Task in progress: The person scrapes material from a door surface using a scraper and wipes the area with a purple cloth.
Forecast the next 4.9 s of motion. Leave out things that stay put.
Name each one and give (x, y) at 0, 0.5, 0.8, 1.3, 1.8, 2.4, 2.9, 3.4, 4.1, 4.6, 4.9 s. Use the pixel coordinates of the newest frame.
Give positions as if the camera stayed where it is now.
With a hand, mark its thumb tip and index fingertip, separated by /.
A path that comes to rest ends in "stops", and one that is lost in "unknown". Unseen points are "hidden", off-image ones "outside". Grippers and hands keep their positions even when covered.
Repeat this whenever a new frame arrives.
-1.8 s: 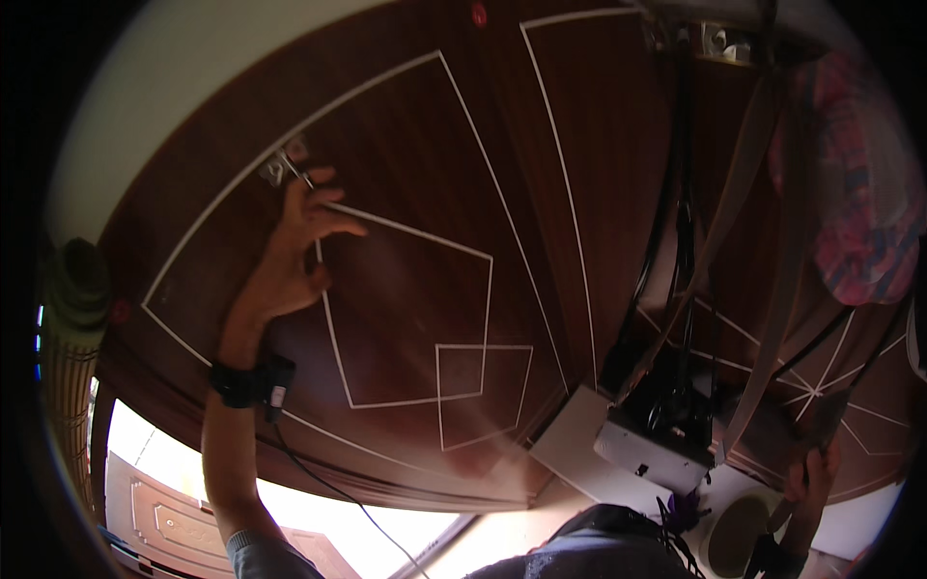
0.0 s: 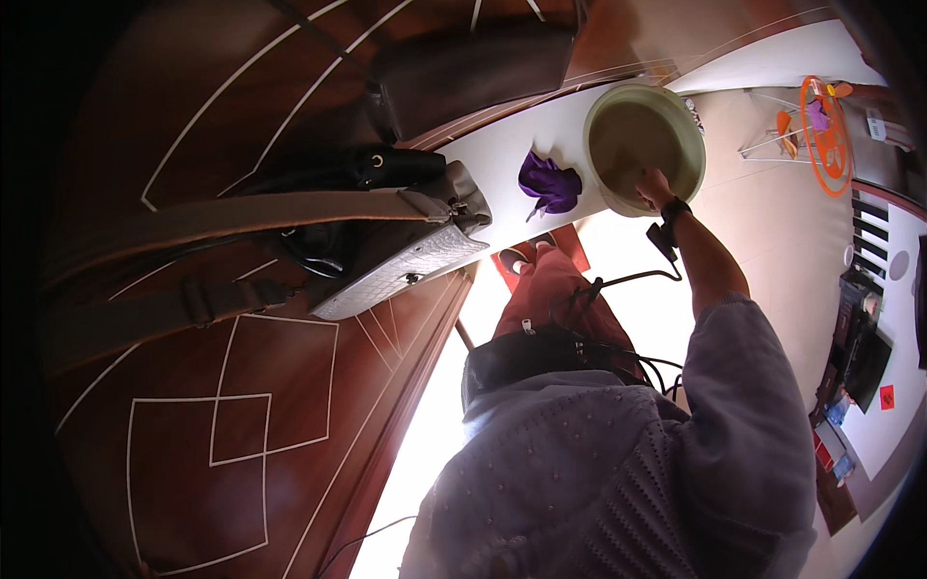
wooden-handled metal scraper: (647, 169) (645, 160) (686, 183) (731, 106) (139, 518) outside outside outside outside stops
right hand: (636, 181)/(634, 183) (637, 172)/(633, 168) (679, 171)/(680, 182) (719, 122)/(708, 148) (175, 545)/(96, 482) outside outside outside outside stops

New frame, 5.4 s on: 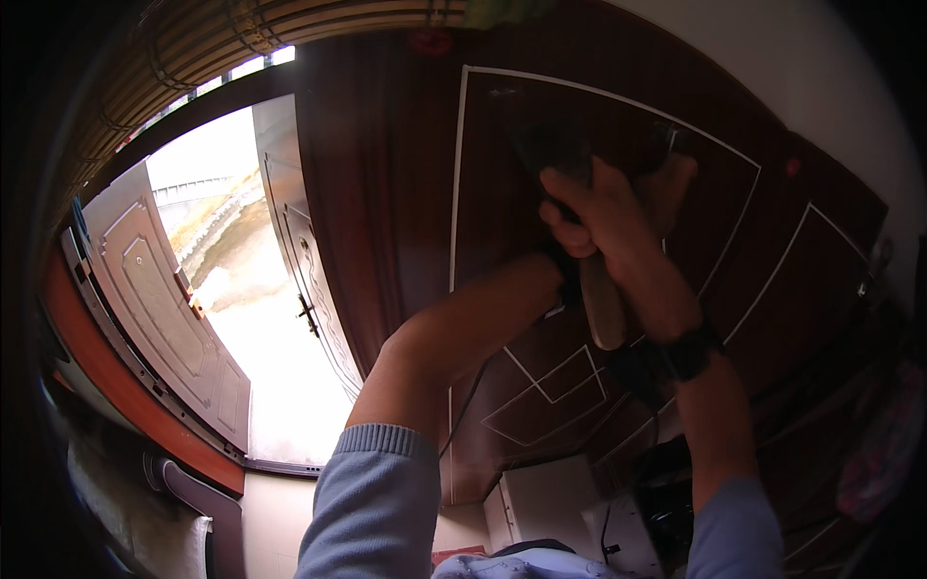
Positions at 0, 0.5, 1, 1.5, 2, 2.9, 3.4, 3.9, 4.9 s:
wooden-handled metal scraper: (565, 181) (560, 158) (568, 154) (571, 164) (560, 155) (572, 163) (616, 134) (616, 101) (589, 93)
left hand: (674, 189)/(685, 171) (676, 188)/(685, 170) (677, 181)/(680, 176) (673, 194)/(690, 176) (688, 201)/(691, 190) (686, 198)/(701, 183) (694, 201)/(696, 194) (698, 197)/(704, 194) (687, 204)/(693, 203)
right hand: (539, 154)/(547, 160) (536, 148)/(544, 155) (547, 146)/(554, 155) (542, 148)/(549, 155) (535, 142)/(542, 151) (547, 151)/(549, 154) (589, 129)/(596, 130) (597, 105)/(606, 106) (569, 99)/(576, 93)

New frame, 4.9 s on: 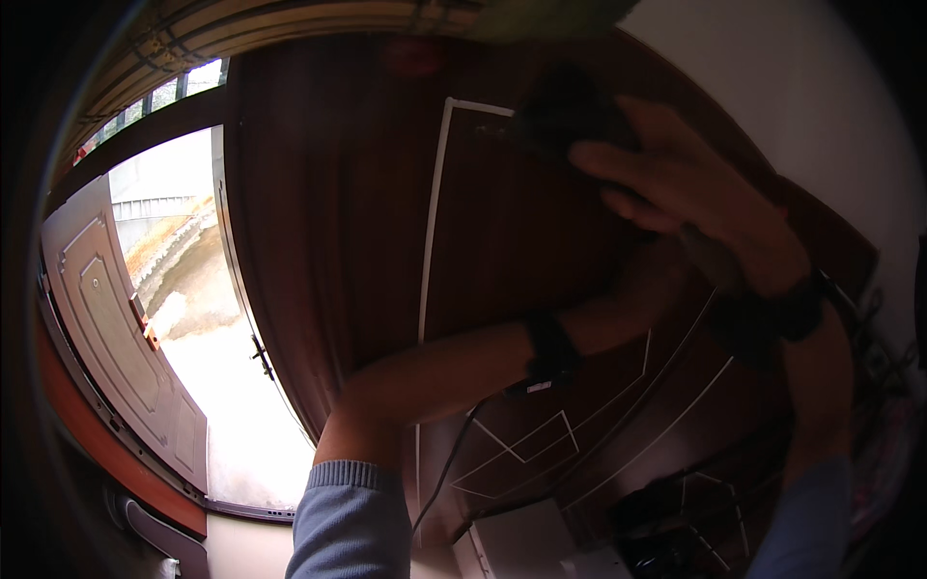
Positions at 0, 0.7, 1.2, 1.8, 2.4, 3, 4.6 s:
wooden-handled metal scraper: (601, 142) (618, 141) (601, 135) (611, 136) (609, 145) (595, 139) (630, 165)
left hand: (676, 261)/(681, 259) (682, 262)/(690, 250) (685, 264)/(691, 252) (689, 266)/(697, 254) (688, 265)/(691, 258) (705, 268)/(700, 250) (693, 267)/(699, 249)
right hand: (580, 150)/(580, 140) (591, 150)/(588, 136) (583, 140)/(577, 139) (586, 145)/(579, 133) (578, 156)/(575, 144) (576, 151)/(575, 143) (598, 173)/(591, 160)

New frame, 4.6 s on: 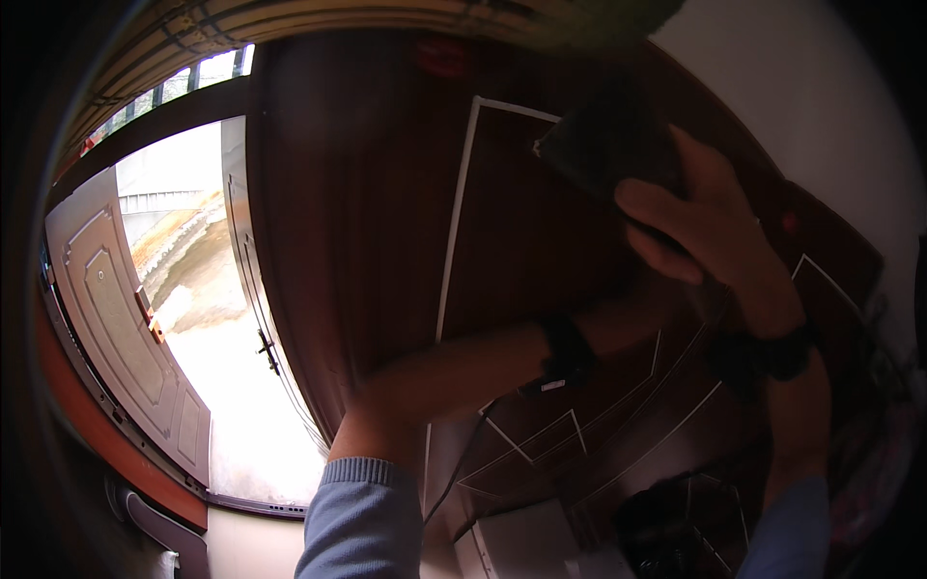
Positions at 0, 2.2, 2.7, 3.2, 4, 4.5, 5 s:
wooden-handled metal scraper: (642, 174) outside outside hidden (778, 411) (645, 235) (607, 210)
right hand: (612, 181)/(603, 168) outside outside outside (779, 439)/(769, 436) (645, 232)/(640, 253) (595, 208)/(595, 227)

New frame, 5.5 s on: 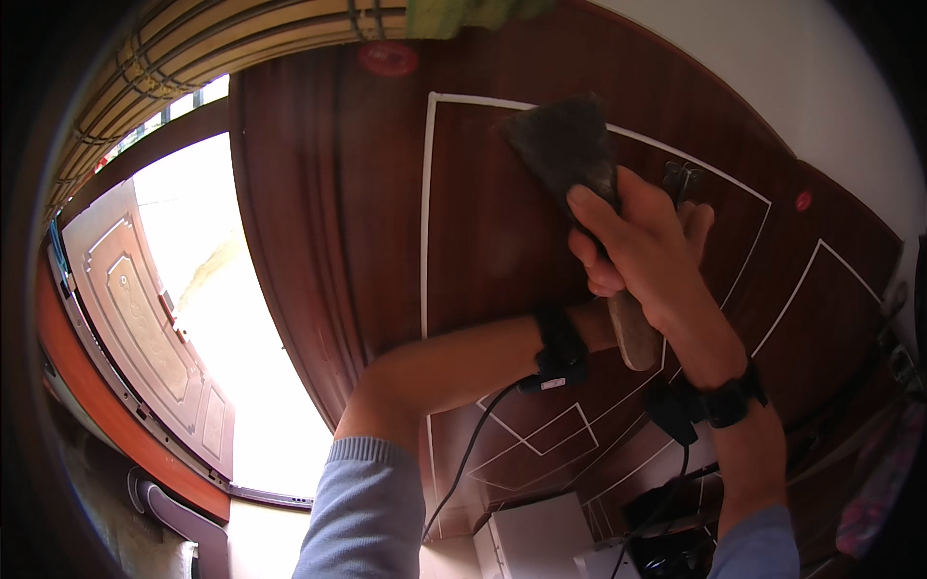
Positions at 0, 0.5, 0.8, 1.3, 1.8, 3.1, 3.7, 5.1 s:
wooden-handled metal scraper: (589, 185) (603, 184) (599, 178) (622, 180) (597, 160) (619, 129) (592, 130) (609, 153)
left hand: (684, 227)/(697, 211) (689, 285)/(690, 283) (685, 307)/(676, 314) (704, 300)/(693, 310) (714, 271)/(704, 276) (693, 247)/(697, 245) (706, 246)/(705, 244) (709, 270)/(715, 251)
right hand: (576, 187)/(583, 205) (581, 183)/(585, 200) (585, 182)/(592, 200) (605, 183)/(605, 191) (591, 162)/(588, 171) (614, 145)/(619, 151) (602, 144)/(617, 154) (602, 168)/(600, 167)

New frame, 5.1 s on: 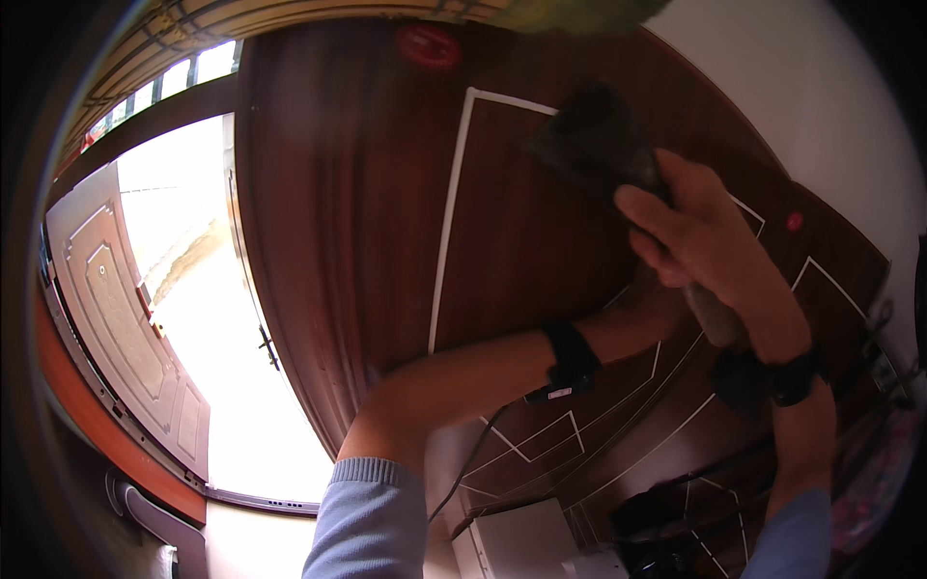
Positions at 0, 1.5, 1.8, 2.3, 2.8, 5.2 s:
wooden-handled metal scraper: (630, 171) (732, 268) (731, 268) (732, 264) (733, 275) outside
left hand: (707, 286)/(713, 267) (693, 238)/(695, 230) stops
right hand: (624, 186)/(618, 184) (732, 258)/(726, 276) (736, 257)/(729, 272) (733, 263)/(728, 280) (732, 263)/(726, 280) outside

